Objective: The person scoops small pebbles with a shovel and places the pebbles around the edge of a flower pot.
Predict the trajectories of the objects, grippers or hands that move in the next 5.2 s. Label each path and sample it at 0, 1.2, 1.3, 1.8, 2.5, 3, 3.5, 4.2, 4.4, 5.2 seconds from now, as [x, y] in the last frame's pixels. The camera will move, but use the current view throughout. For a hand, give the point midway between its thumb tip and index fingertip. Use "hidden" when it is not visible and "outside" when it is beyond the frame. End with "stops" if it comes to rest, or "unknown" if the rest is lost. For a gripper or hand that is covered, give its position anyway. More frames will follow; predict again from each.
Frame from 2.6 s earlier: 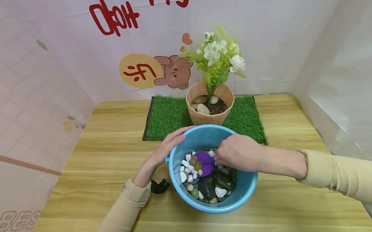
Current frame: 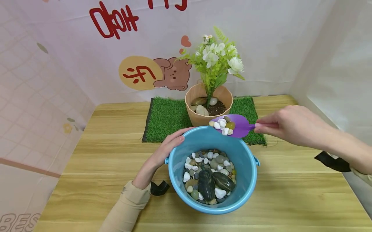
purple shovel with pink handle: [243, 126] [234, 100] [233, 100] [233, 97] [230, 95] [233, 97] [234, 110] [227, 147] [227, 151] [224, 163]
scoopful of small white and yellow pebbles: [223, 125] [217, 100] [217, 100] [217, 98] [214, 112] stops
right hand: [257, 130] [245, 104] [244, 104] [247, 102] [248, 98] [254, 103] [258, 117] [249, 148] [251, 148] [250, 159]

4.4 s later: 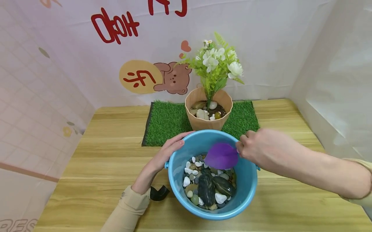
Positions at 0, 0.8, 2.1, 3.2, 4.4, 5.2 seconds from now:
purple shovel with pink handle: [227, 155] [225, 167] [226, 184] [215, 178] [237, 134] [246, 105]
medium dark oval stone: [223, 186] [223, 186] [214, 193] [196, 190] [213, 133] [228, 100]
right hand: [252, 152] [251, 162] [239, 179] [230, 176] [251, 136] [258, 108]

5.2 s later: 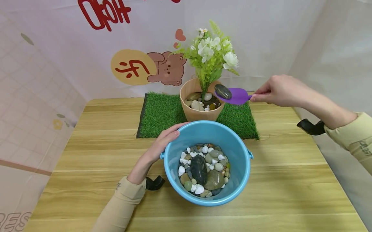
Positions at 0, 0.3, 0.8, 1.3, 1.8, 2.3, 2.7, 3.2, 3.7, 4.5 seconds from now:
purple shovel with pink handle: [241, 97] [241, 93] [241, 91] [241, 88] [242, 84] [242, 89] [235, 100] [223, 125] [215, 142] [208, 156]
medium dark oval stone: [223, 92] [224, 89] [224, 87] [222, 86] [215, 100] stops
right hand: [253, 100] [252, 97] [252, 93] [252, 91] [256, 88] [257, 93] [250, 103] [248, 131] [237, 142] [228, 148]

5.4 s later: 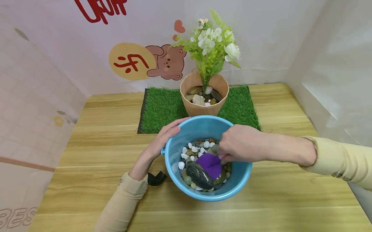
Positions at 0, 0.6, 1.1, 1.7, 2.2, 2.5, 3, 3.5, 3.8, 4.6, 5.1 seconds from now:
purple shovel with pink handle: [212, 164] [209, 163] [208, 160] [207, 156] [206, 153] [208, 151] [209, 149] [216, 143] [223, 128] [233, 93] [231, 88]
large dark oblong stone: [199, 175] [195, 174] [194, 172] [191, 166] [190, 163] [191, 161] [191, 159] [198, 151] [205, 133] [216, 92] [214, 88]
right hand: [226, 165] [221, 163] [222, 161] [219, 158] [217, 154] [219, 152] [219, 151] [227, 145] [236, 130] [244, 96] [241, 89]

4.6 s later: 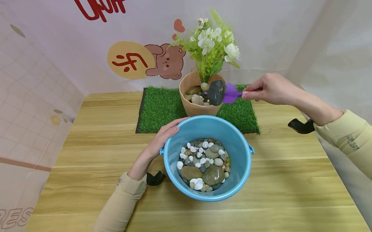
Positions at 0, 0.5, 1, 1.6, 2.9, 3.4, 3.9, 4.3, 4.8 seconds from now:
purple shovel with pink handle: [232, 93] [230, 88] [227, 81] [232, 83] [252, 110] [257, 129] [260, 139] [258, 144] [255, 142]
large dark oblong stone: [216, 92] [214, 88] [207, 99] stops
right hand: [244, 96] [240, 90] [240, 82] [246, 83] [269, 115] [271, 136] [274, 150] [268, 159] [259, 158]

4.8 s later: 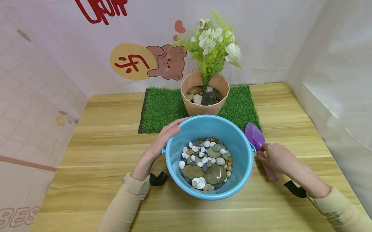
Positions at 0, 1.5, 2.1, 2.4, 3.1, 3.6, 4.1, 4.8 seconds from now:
peach flower pot with white flowers: [205, 96] [205, 96] [205, 96] [205, 96] [204, 96] [203, 96] [203, 95] [184, 96]
large dark oblong stone: [209, 99] [209, 99] [209, 99] [209, 99] [209, 99] [209, 99] [208, 98] [189, 98]
left hand: [186, 122] [158, 112] [169, 97] [175, 90] [184, 83] [185, 83] [184, 84] [164, 82]
right hand: [261, 157] [238, 114] [228, 90] [229, 88] [225, 78] [225, 78] [224, 79] [205, 75]

